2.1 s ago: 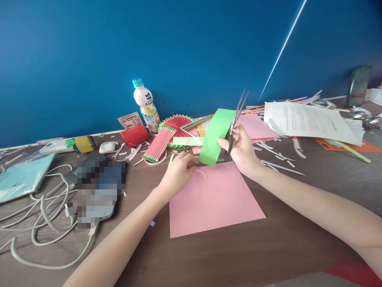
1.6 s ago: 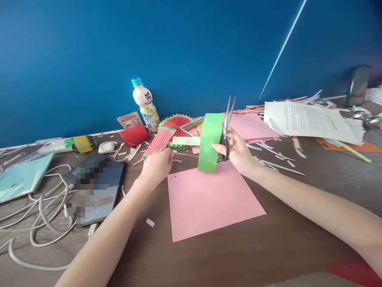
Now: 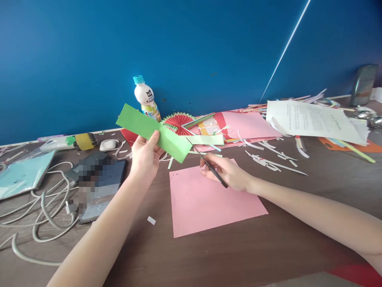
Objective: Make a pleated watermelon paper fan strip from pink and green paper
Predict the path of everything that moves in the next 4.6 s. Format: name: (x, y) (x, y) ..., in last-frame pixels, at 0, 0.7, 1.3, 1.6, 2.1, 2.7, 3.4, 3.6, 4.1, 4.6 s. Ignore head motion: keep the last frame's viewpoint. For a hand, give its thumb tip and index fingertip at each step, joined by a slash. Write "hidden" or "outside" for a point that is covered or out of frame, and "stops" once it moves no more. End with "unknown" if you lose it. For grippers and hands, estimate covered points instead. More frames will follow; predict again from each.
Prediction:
wide green paper strip: (155, 132) (160, 135) (161, 135) (161, 136) (160, 135) (165, 134) (168, 136) (168, 137) (176, 142) (180, 145)
left hand: (158, 131)/(156, 129) (165, 132)/(162, 131) (166, 134)/(162, 132) (165, 133)/(162, 132) (165, 132)/(162, 131) (176, 142)/(172, 133) (180, 143)/(175, 134) (180, 142)/(177, 135) (185, 145)/(182, 140) (189, 148)/(187, 143)

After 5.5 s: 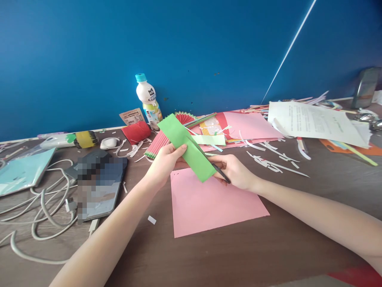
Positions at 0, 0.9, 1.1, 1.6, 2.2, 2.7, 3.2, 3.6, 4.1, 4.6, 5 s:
wide green paper strip: (187, 147) (192, 152) (192, 153) (196, 156) (198, 160) (199, 163) (202, 167) (203, 170) (206, 172) (206, 172) (199, 168)
left hand: (190, 145)/(195, 148) (193, 150)/(199, 152) (194, 151)/(199, 153) (192, 145)/(195, 151) (194, 147)/(197, 151) (195, 149)/(200, 152) (198, 153)/(201, 157) (194, 147)/(197, 152) (196, 149)/(199, 154) (195, 149)/(200, 156) (188, 146)/(187, 155)

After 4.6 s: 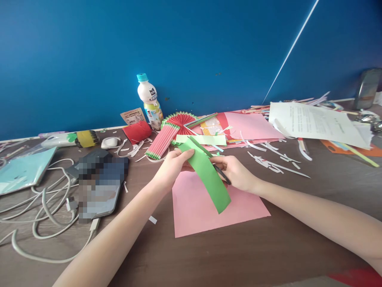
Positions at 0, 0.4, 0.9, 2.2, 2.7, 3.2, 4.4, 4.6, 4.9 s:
black-handled scissors: (209, 158) (207, 159) (204, 177) (204, 180) (207, 173) (215, 154) (221, 142) (224, 140) (223, 143)
wide green paper strip: (207, 172) (200, 168) (145, 130) (152, 145) stops
thin green paper strip: hidden (202, 148) (193, 168) (191, 165) (191, 165) (191, 165) hidden hidden hidden
roll of double-sided tape: (155, 158) (155, 158) (155, 158) (161, 145) (147, 132) (164, 141) (192, 169) (192, 169) (186, 167)
left hand: (196, 149)/(201, 156) (189, 146)/(188, 155) (135, 135)/(133, 132) (159, 143)/(158, 146) (129, 126)/(134, 128) (147, 131)/(151, 132) (196, 169)/(197, 168) (197, 168)/(194, 167) (190, 164)/(189, 167)
right hand: (214, 174)/(199, 168) (209, 169)/(202, 168) (214, 184)/(203, 178) (214, 190)/(203, 181) (207, 186)/(203, 177) (209, 164)/(207, 158) (214, 163)/(213, 150) (216, 160)/(214, 148) (217, 158)/(213, 152)

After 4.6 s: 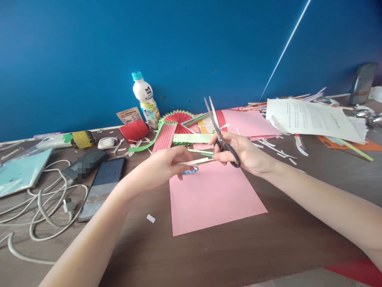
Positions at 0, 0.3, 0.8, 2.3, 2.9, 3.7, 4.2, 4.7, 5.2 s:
black-handled scissors: (220, 138) (219, 141) (228, 163) (230, 165) (227, 168) (224, 169) stops
roll of double-sided tape: (187, 167) (181, 165) (177, 162) (178, 164) stops
left hand: (194, 166)/(191, 165) (186, 162)/(186, 165) (182, 157)/(181, 158) (183, 160)/(183, 161) (187, 161)/(187, 162) (182, 163)/(188, 163) (181, 163)/(187, 162) (178, 163)/(186, 162) (178, 164)/(184, 162)
right hand: (213, 158)/(211, 146) (213, 156)/(209, 150) (233, 178)/(230, 178) (239, 181)/(233, 182) (234, 184)/(229, 184) (230, 187)/(227, 185) (229, 185)/(227, 184) (229, 181)/(229, 182) (229, 181)/(229, 181)

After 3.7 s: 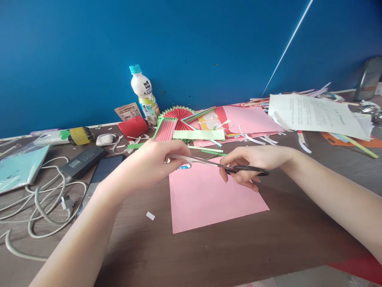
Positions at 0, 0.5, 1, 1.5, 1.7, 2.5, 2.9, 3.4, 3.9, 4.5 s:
roll of double-sided tape: (180, 163) (180, 162) (180, 162) (179, 162) (179, 161) (182, 163) (181, 164) (182, 170) (184, 169) (185, 170)
left hand: (182, 160)/(188, 160) (181, 160)/(187, 159) (177, 160)/(186, 159) (177, 161)/(183, 159) (189, 165)/(189, 158) (192, 160)/(196, 158) (191, 159)/(196, 156) (196, 161)/(196, 158) (196, 160)/(197, 158) (200, 158)/(197, 157)

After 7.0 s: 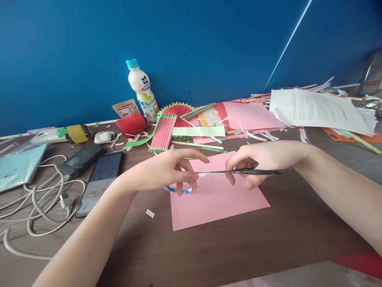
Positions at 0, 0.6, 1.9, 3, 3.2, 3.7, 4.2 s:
black-handled scissors: (234, 171) (236, 171) (238, 166) (237, 167) (237, 167) (238, 165) (240, 165)
roll of double-sided tape: (180, 187) (184, 176) (190, 167) stops
left hand: (199, 176)/(209, 165) (203, 179)/(204, 173) (210, 169)/(210, 167) (210, 168)/(210, 166) (211, 169)/(210, 166) (210, 169)/(209, 165) (211, 171)/(205, 167)
right hand: (243, 191)/(235, 185) (245, 190)/(238, 186) (245, 184)/(239, 183) (241, 188)/(236, 182) (241, 188)/(237, 182) (243, 185)/(237, 181) (243, 183)/(238, 179)

